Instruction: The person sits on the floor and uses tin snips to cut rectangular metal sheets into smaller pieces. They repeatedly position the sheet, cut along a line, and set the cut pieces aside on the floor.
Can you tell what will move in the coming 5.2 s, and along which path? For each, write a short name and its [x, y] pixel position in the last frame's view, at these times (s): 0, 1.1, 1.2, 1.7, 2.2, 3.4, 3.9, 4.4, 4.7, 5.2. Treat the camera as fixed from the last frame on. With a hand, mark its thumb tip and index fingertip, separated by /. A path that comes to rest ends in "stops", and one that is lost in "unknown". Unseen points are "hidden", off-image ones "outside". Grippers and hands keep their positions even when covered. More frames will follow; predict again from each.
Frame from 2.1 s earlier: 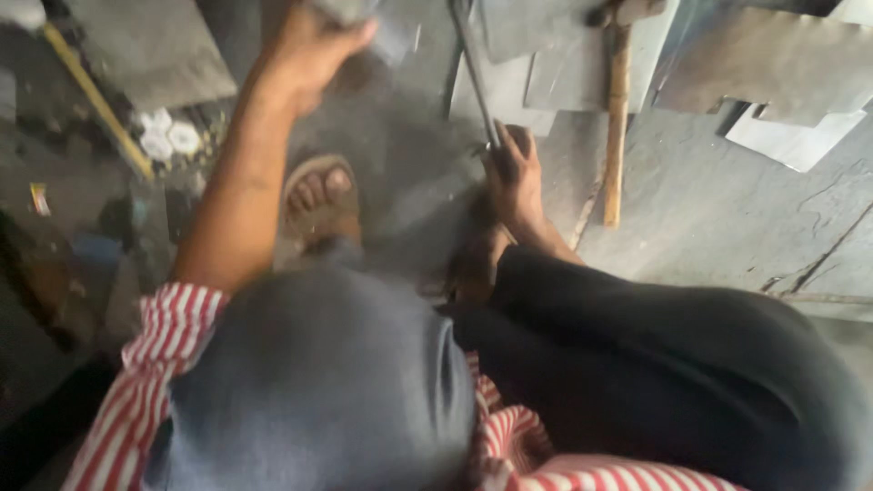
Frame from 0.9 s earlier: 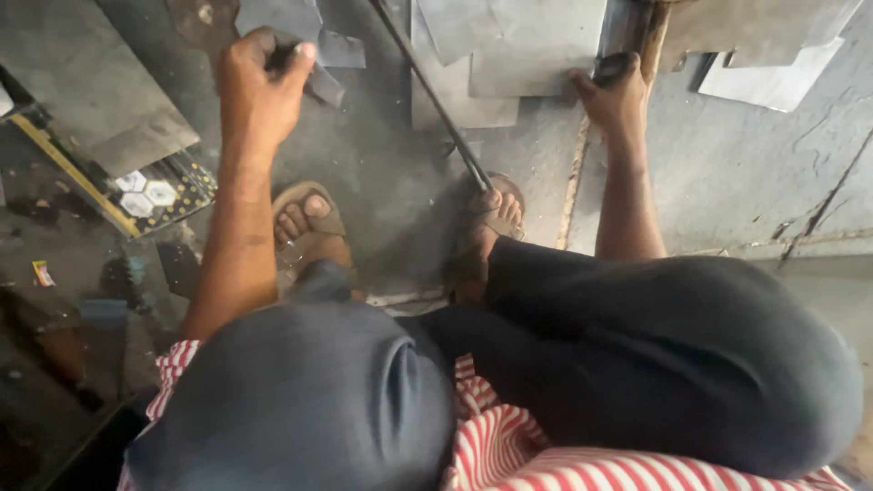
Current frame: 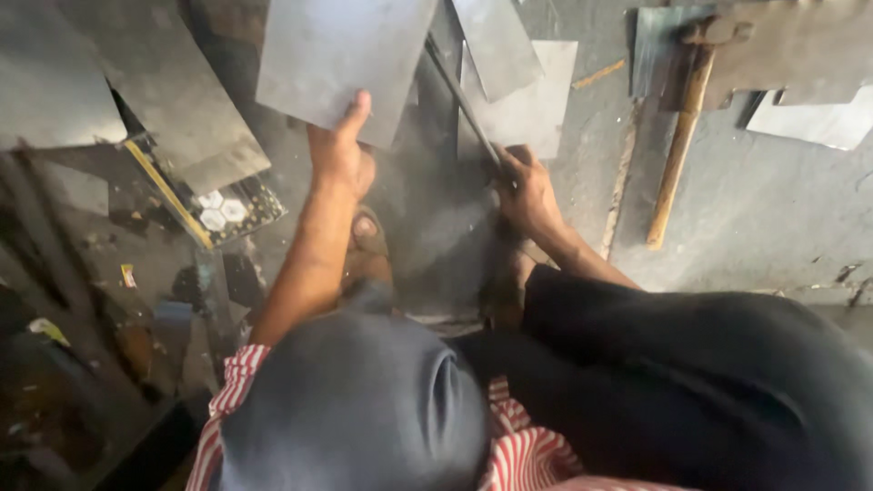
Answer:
long-handled tin snips: [453, 87] [476, 89] [482, 97] [486, 96] [496, 96] [476, 91] [483, 97] [488, 107] [493, 109] [504, 111]
rectangular grey metal sheet: [344, 57] [344, 81] [348, 82] [336, 92] [354, 91] [317, 78] [341, 88] [358, 103] [358, 107] [374, 111]
left hand: [367, 98]/[347, 73] [365, 99]/[349, 72] [368, 100]/[351, 73] [362, 99]/[348, 72] [382, 107]/[377, 90] [325, 109]/[309, 82] [348, 115]/[322, 89] [357, 120]/[335, 88] [352, 118]/[335, 92] [368, 125]/[352, 92]
right hand: [494, 177]/[493, 146] [508, 198]/[506, 181] [507, 192]/[503, 193] [504, 182]/[505, 188] [510, 181]/[512, 189] [513, 192]/[513, 180] [516, 193]/[515, 171] [509, 189]/[505, 191] stops

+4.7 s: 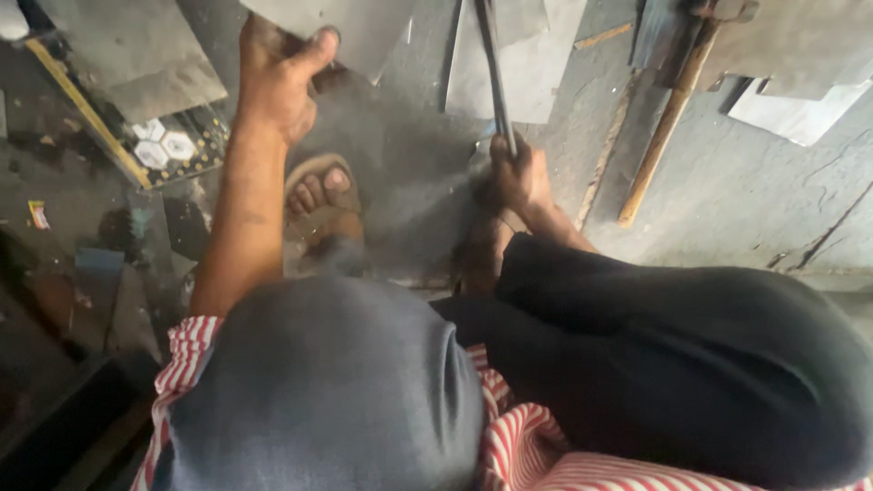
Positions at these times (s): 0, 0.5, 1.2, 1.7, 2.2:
long-handled tin snips: [491, 49] [506, 52] [507, 56] [490, 41] [487, 39]
rectangular grey metal sheet: [341, 22] [360, 29] [370, 37] [349, 21] [335, 9]
left hand: [334, 33]/outside [352, 45]/[334, 1] [363, 63]/[353, 27] [345, 52]/[332, 14] [305, 27]/[311, 15]

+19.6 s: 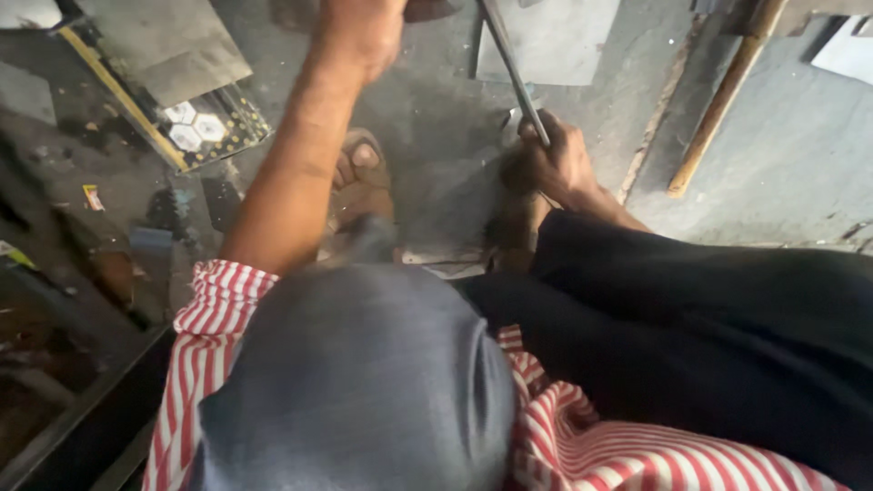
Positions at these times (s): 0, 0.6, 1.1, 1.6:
long-handled tin snips: [502, 48] [502, 44] outside [545, 109]
right hand: [529, 126]/[528, 129] [524, 117]/[527, 123] [555, 113]/[558, 85] [533, 65]/[523, 56]

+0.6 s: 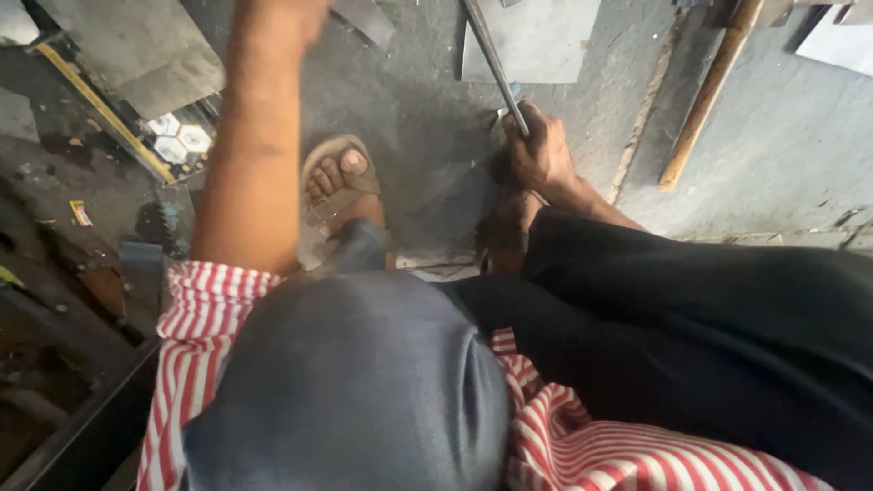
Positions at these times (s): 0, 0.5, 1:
long-handled tin snips: [486, 44] outside [531, 109]
right hand: [511, 117]/[515, 122] [541, 111]/[544, 84] [516, 64]/[506, 56]

